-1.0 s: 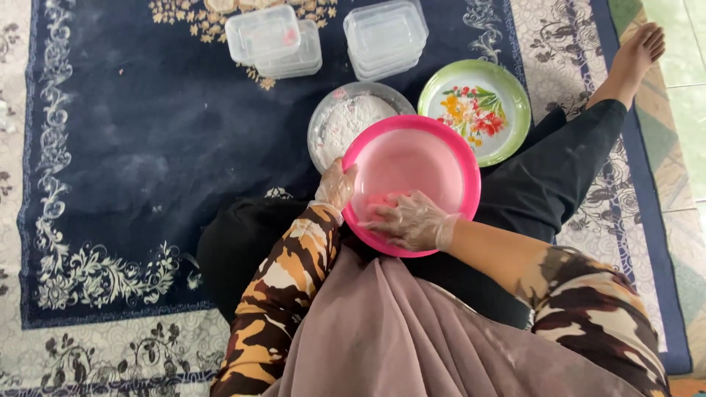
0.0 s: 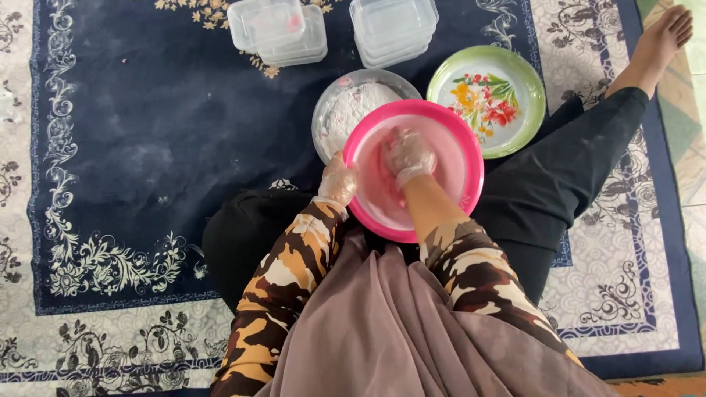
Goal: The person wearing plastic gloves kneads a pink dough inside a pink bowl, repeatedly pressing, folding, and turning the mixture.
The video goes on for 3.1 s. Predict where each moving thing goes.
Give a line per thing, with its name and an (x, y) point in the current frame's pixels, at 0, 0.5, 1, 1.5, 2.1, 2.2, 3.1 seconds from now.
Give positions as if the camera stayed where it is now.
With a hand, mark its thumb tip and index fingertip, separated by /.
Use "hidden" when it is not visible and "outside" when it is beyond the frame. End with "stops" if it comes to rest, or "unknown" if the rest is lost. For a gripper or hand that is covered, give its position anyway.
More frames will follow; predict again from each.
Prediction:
pink plastic bowl: (413, 171) (416, 179) (419, 180) (419, 182) (421, 187) (420, 183) (398, 165)
pink dough: (395, 168) (414, 181) (408, 182) (406, 190) (406, 198) (407, 195) (399, 175)
left hand: (348, 163)/(350, 162) (365, 162)/(355, 158) (360, 166)/(354, 159) (371, 169)/(359, 158) (361, 174)/(355, 160) stops
right hand: (387, 163)/(388, 148) (420, 160)/(424, 134) (399, 224)/(395, 207) (405, 190)/(417, 161) (411, 168)/(425, 162) (417, 175)/(424, 160) (444, 152)/(458, 137)

